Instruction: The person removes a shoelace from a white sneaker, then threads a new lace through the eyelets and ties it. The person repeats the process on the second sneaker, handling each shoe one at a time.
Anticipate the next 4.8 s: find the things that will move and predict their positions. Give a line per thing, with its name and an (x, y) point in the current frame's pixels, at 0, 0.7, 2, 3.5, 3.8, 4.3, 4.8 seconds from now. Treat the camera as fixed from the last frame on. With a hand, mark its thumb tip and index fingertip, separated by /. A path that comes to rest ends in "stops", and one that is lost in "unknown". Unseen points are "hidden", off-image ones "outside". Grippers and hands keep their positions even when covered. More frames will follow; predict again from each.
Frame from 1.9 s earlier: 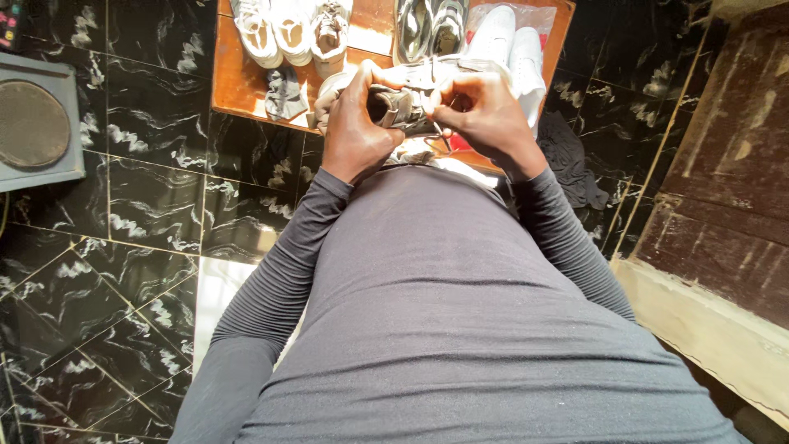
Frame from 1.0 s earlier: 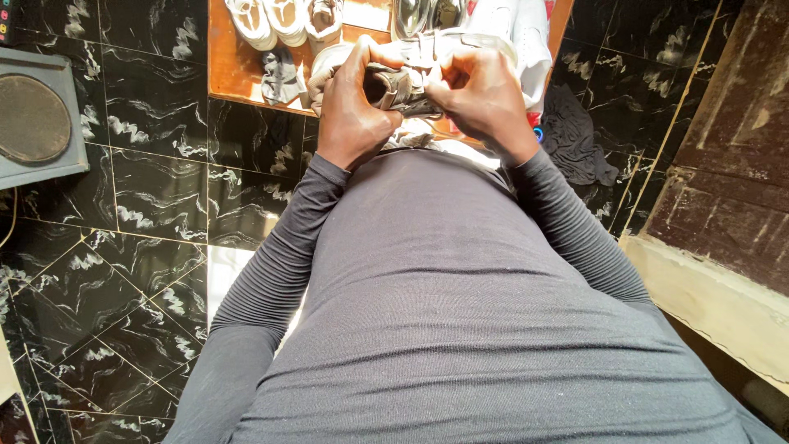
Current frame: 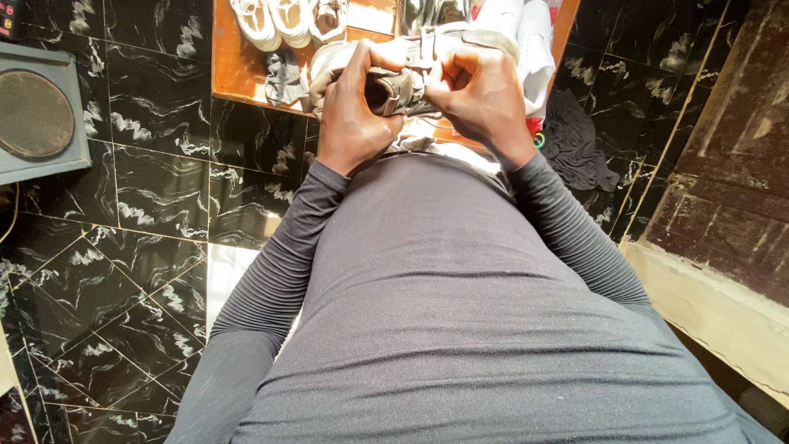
left hand: (403, 109)/(386, 70) (400, 106)/(383, 67) (400, 110)/(385, 71) (398, 107)/(382, 70) (399, 110)/(385, 72) (399, 111)/(377, 55) (397, 110)/(365, 42)
right hand: (433, 81)/(444, 86) (430, 79)/(433, 82) (428, 74)/(450, 84) (433, 108)/(447, 108) (428, 79)/(438, 84) (426, 82)/(427, 89) (429, 73)/(443, 83)

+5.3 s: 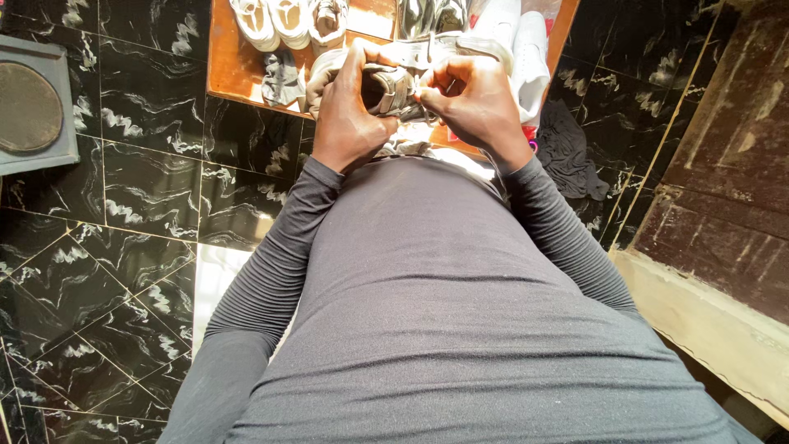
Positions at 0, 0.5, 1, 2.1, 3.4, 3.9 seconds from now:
worn gray-white sneaker: (411, 89) (392, 66) (413, 78) (416, 97) stops
gray shoelace: (418, 90) (414, 92) (437, 93) (438, 105) (435, 79) (428, 88)
left hand: (394, 110)/(379, 62) (374, 94)/(351, 54) (386, 105)/(372, 61) (396, 122)/(373, 85) (400, 114)/(378, 71) (398, 112)/(387, 64)
right hand: (421, 92)/(428, 92) (468, 140)/(478, 143) (491, 91)/(486, 83) (441, 103)/(454, 104) (440, 81)/(458, 80) (434, 89)/(453, 102)

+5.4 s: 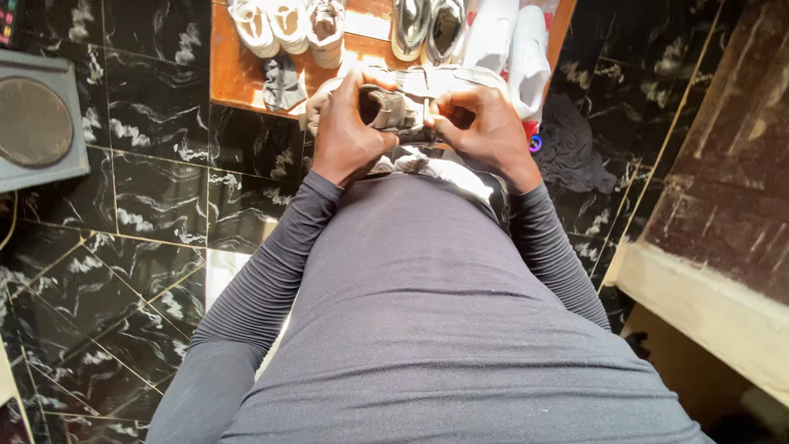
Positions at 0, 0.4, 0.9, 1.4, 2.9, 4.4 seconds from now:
left hand: (392, 129)/(385, 87) (397, 130)/(387, 86) (392, 131)/(375, 92) (391, 129)/(381, 89) (390, 122)/(368, 81) (392, 120)/(377, 82)
right hand: (430, 120)/(436, 117) (437, 115)/(444, 105) (426, 105)/(438, 107) (427, 106)/(442, 111) (429, 109)/(447, 116) (432, 120)/(435, 117)

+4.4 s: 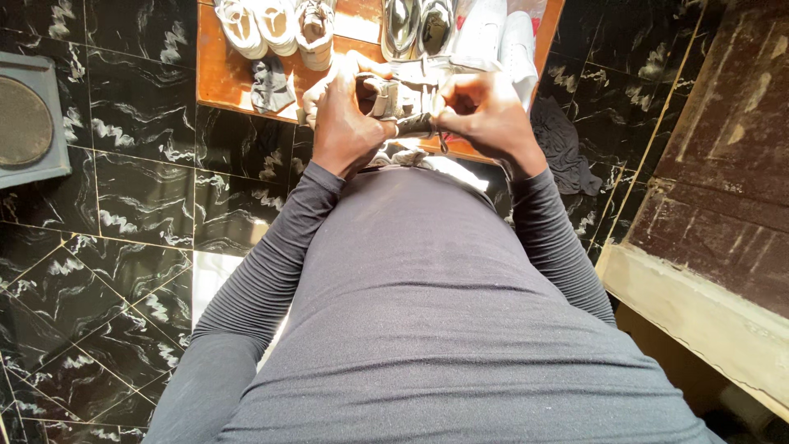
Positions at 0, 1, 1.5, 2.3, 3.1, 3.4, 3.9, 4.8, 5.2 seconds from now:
gray shoelace: (435, 112) (428, 105) (425, 101) (439, 115) (427, 103) (429, 96) (429, 98) (427, 105) (429, 109)
right hand: (431, 116)/(434, 114) (425, 93)/(436, 96) (430, 91)/(451, 83) (432, 114)/(444, 114) (425, 95)/(446, 106) (430, 85)/(451, 78) (427, 88)/(444, 86) (424, 104)/(438, 109) (428, 109)/(437, 114)

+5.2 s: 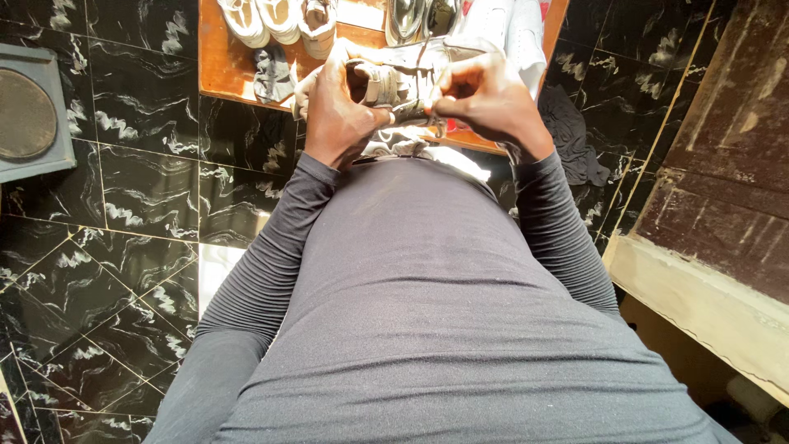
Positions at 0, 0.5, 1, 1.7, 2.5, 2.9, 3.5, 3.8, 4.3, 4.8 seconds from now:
worn gray-white sneaker: (406, 84) (405, 86) (419, 97) (419, 91) (418, 101) (420, 99) (418, 99) stops
gray shoelace: (429, 99) (428, 100) (443, 109) (439, 97) (439, 95) (443, 90) (432, 106) (443, 94) (438, 97) (434, 102)
left hand: (388, 104)/(368, 68) (391, 106)/(372, 69) (398, 117)/(391, 76) (391, 113)/(386, 72) (392, 120)/(387, 75) (400, 119)/(391, 72) (398, 118)/(388, 72) (396, 120)/(388, 73) (391, 118)/(381, 77) (394, 112)/(387, 67)
right hand: (428, 99)/(438, 104) (428, 98)/(438, 101) (457, 108)/(462, 106) (479, 81)/(467, 75) (445, 91)/(438, 93) (450, 87)/(445, 87) (434, 109)/(440, 100) (452, 89)/(451, 90) (442, 97)/(444, 94) (441, 103)/(442, 91)

